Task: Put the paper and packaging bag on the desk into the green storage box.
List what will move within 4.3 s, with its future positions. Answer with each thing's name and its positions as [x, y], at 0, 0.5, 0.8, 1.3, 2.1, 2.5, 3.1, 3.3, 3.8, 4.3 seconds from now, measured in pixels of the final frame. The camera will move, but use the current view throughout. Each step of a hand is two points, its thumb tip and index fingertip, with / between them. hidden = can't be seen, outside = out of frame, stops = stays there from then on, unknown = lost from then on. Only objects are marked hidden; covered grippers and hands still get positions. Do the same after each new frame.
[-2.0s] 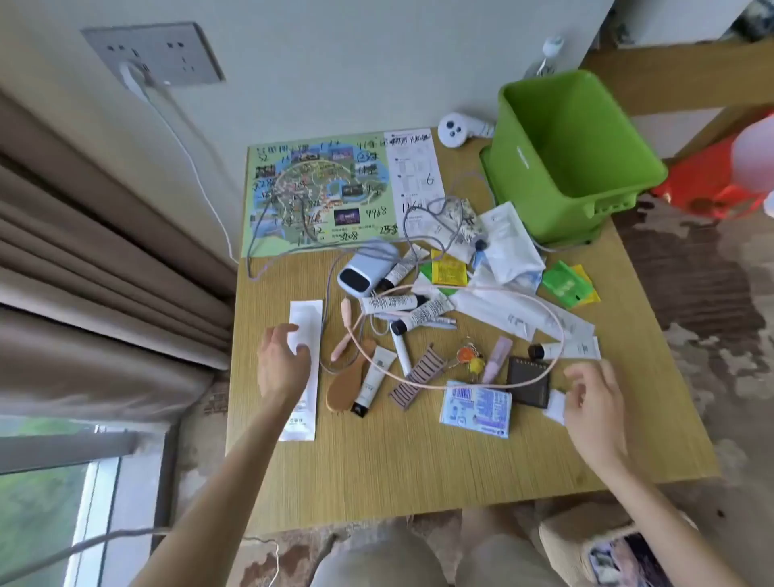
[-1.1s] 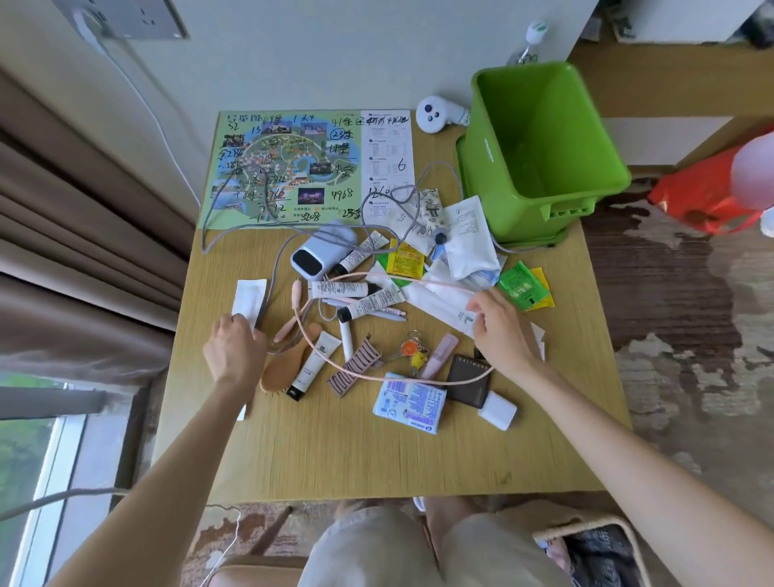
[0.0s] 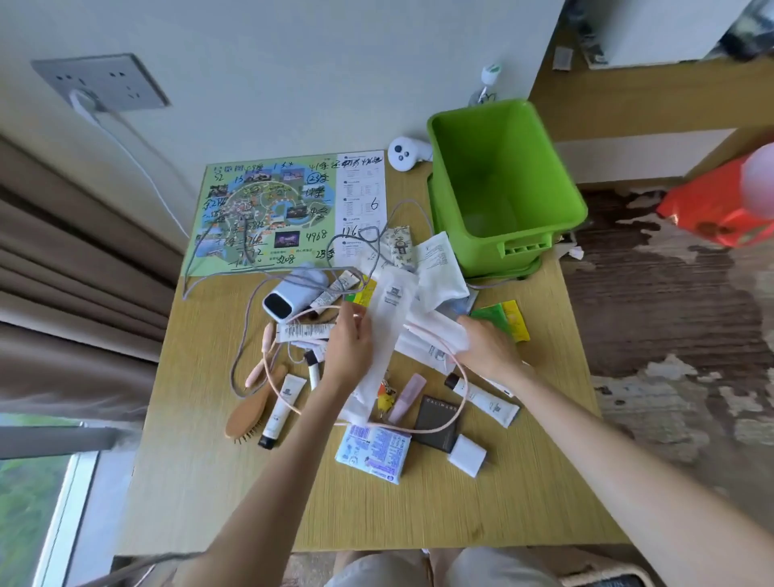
long white packet with logo: [380, 339] [420, 294] [431, 289] [452, 301] [430, 314] [395, 236] [421, 157] [446, 155] [468, 163] [506, 184]
long white packet: [460, 340] [532, 341] [552, 339] [511, 327] [556, 334] [563, 202] [501, 189] [488, 220] hidden hidden
green and yellow sachets: [501, 321] [501, 321] [501, 321] [483, 330] [507, 330] [499, 204] [508, 220] stops
wide white pouch: [439, 269] [439, 269] [447, 280] [461, 288] [458, 289] [440, 206] [457, 123] [482, 127] [513, 166] [484, 210]
left hand: [364, 313]/[364, 318] [423, 272]/[414, 277] [424, 267]/[417, 275] [448, 277]/[409, 281] [428, 287]/[426, 285] [408, 193]/[393, 195] [423, 114]/[416, 131] [443, 116]/[435, 127] [459, 122]/[458, 131] [484, 166]/[478, 153]
right hand: [457, 354]/[463, 334] [529, 354]/[544, 342] [534, 345]/[572, 341] [493, 323]/[524, 317] [513, 326]/[527, 323] [512, 199]/[542, 200] [485, 181]/[499, 175] [501, 148]/[500, 150] [519, 162]/[522, 164] [553, 178]/[561, 140]

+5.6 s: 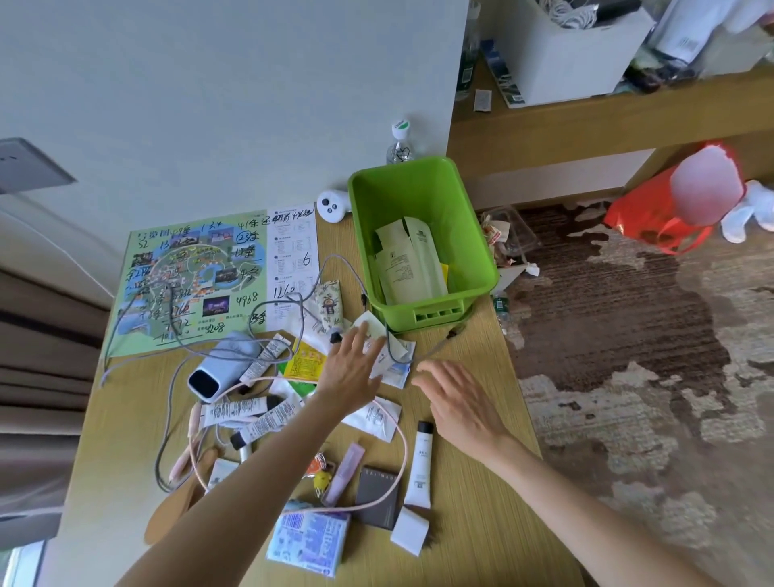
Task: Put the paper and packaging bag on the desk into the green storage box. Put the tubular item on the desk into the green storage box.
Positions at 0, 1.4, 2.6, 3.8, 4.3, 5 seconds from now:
long white packet: [373, 418] [344, 397] [421, 348] [406, 266] stops
small white pouch: [375, 343] [307, 438] [318, 357] [394, 283] [394, 283] hidden
white tube with black cap: [421, 466] [421, 466] [421, 466] [421, 466] [421, 466] [405, 397]
pair of white tubes: [254, 416] [254, 416] [254, 416] [254, 416] [254, 416] [228, 428]
left hand: [383, 374]/[381, 333] [311, 387]/[313, 369] [301, 306]/[293, 345] [366, 226]/[364, 235] [313, 417]/[314, 419] [267, 430]/[282, 392]
right hand: [440, 395]/[418, 381] [369, 403]/[366, 392] [426, 354]/[445, 352] [456, 272]/[449, 256] [419, 418]/[419, 403] [396, 422]/[405, 413]

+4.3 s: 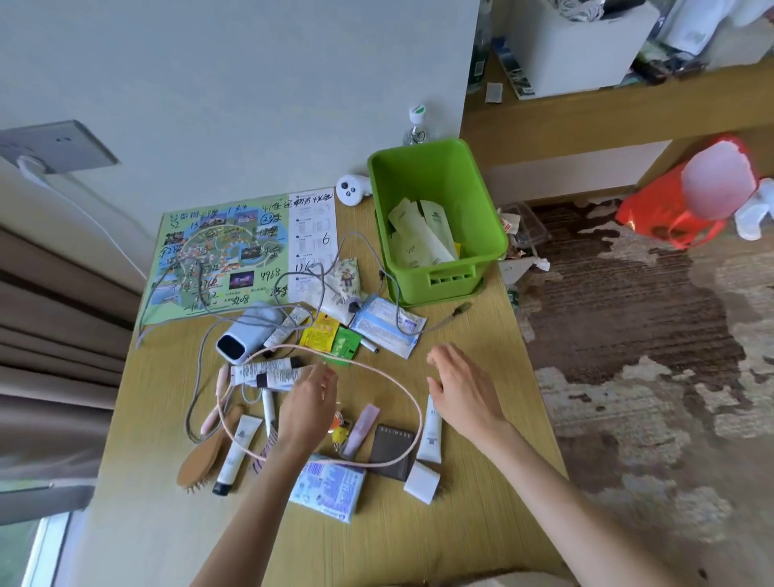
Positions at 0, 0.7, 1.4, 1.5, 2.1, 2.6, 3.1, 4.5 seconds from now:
white tube with black cap: [431, 433] [415, 373] [376, 337] [364, 333] [354, 282] [353, 277] [406, 194] [458, 253]
patterned hand cream tube: [350, 281] [350, 281] [350, 281] [350, 281] [346, 271] [339, 272] [374, 180] [429, 267]
pair of white tubes: [269, 375] [258, 377] [266, 366] [266, 358] [277, 365] [247, 335] [268, 218] [407, 184]
left hand: [333, 374]/[333, 377] [290, 386]/[303, 353] [289, 358]/[291, 340] [275, 352]/[269, 340] [278, 370]/[264, 357] [247, 334]/[241, 342] [263, 202]/[279, 223] [417, 166]/[410, 175]
right hand: [431, 375]/[432, 361] [410, 379]/[418, 372] [369, 350]/[375, 345] [358, 346]/[363, 340] [335, 285]/[358, 282] [332, 294]/[349, 289] [379, 210]/[401, 199] [474, 190]/[471, 164]

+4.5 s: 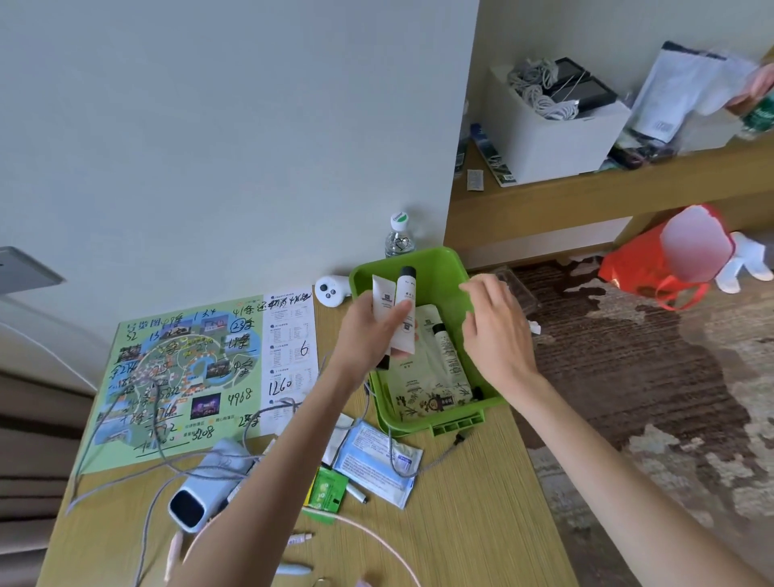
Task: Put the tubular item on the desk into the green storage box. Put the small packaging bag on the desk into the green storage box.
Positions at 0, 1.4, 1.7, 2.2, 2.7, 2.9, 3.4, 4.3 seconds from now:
pair of white tubes: [395, 312] [429, 323] stops
white tube with black cap: [258, 474] [258, 474] [258, 474] [258, 474] [258, 468] [261, 466] [248, 467] [306, 465]
small white packet: [337, 438] [337, 438] [337, 438] [297, 421] [301, 417] [300, 417] [294, 413] [383, 478]
left hand: [406, 301]/[398, 306] [302, 397]/[315, 389] [204, 507]/[215, 488] [225, 502]/[231, 477] [258, 481]/[244, 474] [256, 483]/[246, 471] [243, 480]/[230, 479] [301, 481]/[308, 448]
right hand: [470, 316]/[465, 288] [433, 355]/[434, 320] [321, 446]/[308, 432] [326, 457]/[315, 450] [320, 451]/[321, 427] [310, 448]/[312, 406] [334, 426]/[300, 391] [417, 482]/[413, 483]

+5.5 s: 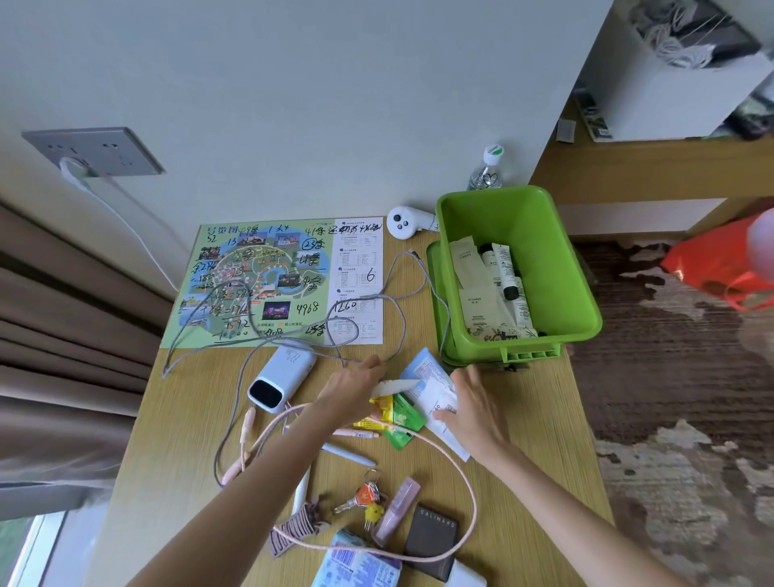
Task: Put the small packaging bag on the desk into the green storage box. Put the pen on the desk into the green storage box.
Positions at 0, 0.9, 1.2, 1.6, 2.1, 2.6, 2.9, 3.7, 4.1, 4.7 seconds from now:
white tube with black cap: [393, 387] [418, 402] [417, 406] [416, 414] [373, 300] [512, 231] [509, 282] [523, 283] stops
small white packet: [443, 409] [523, 316] [527, 282] [482, 310] [488, 314] stops
blue and white packet: [426, 376] [513, 261] [524, 236] [479, 276] stops
yellow and green sachets: [391, 416] [404, 432] [404, 433] [404, 436] [396, 330] [524, 269] [516, 317] [523, 315] stops
left hand: [378, 414]/[380, 379] [403, 427]/[415, 388] [405, 428]/[402, 392] [406, 423]/[400, 402] [395, 326]/[372, 323] [518, 252]/[502, 249] [504, 296]/[494, 294] [447, 271]/[463, 274] [371, 421]/[382, 414] [390, 424]/[386, 414]
right hand: [435, 411]/[454, 395] [515, 299]/[544, 301] [524, 263]/[541, 267] [485, 300]/[508, 293] [549, 265]/[553, 241] [571, 286]/[575, 249] [569, 285]/[576, 249] [567, 288]/[582, 252] [459, 380]/[443, 351] [438, 439]/[448, 428]

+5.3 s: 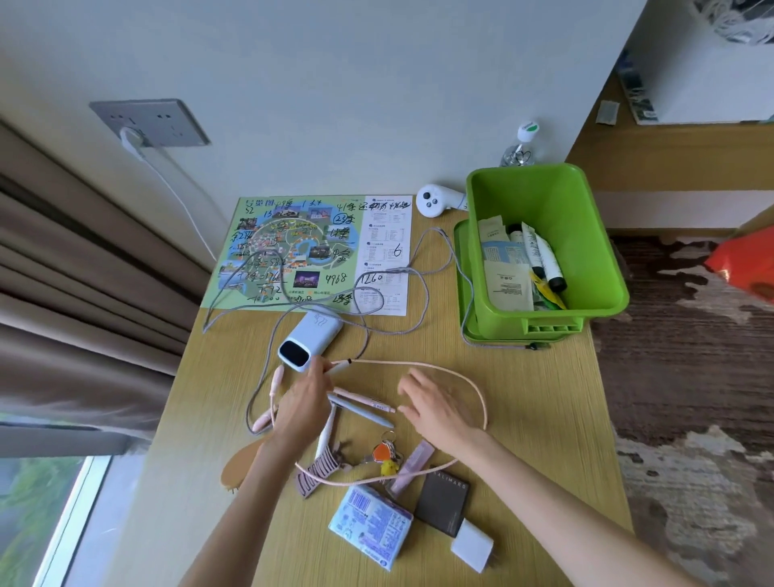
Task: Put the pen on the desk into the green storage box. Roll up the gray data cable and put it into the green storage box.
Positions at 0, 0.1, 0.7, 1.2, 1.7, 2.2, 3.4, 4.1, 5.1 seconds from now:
short white pen with black tip: [337, 366] [321, 366] [317, 401] [326, 390] [358, 262] [464, 185] [554, 247] [554, 247] hidden
long white pen: [327, 432] [327, 432] [326, 425] [329, 416] [377, 307] [473, 247] [531, 247] [531, 247] hidden
pink and blue pens: [362, 405] [348, 403] [337, 388] [374, 369] [459, 231] [536, 225] [515, 243] [515, 243] hidden
gray data cable: [339, 311] [339, 311] [339, 311] [339, 311] [339, 311] [339, 311] [361, 282] [377, 246] [259, 131]
left hand: [318, 384]/[325, 374] [303, 385]/[311, 376] [330, 409]/[310, 416] [334, 400]/[318, 413] [366, 273]/[372, 291] [478, 191]/[475, 203] [370, 283]/[351, 274] [366, 246]/[365, 262] [264, 162]/[267, 172]
right hand: [399, 405]/[405, 395] [375, 410]/[381, 393] [375, 397]/[367, 383] [390, 376]/[401, 384] [458, 250]/[461, 264] [536, 242]/[546, 235] [409, 276]/[403, 247] [396, 273]/[384, 238] [316, 32]/[315, 72]

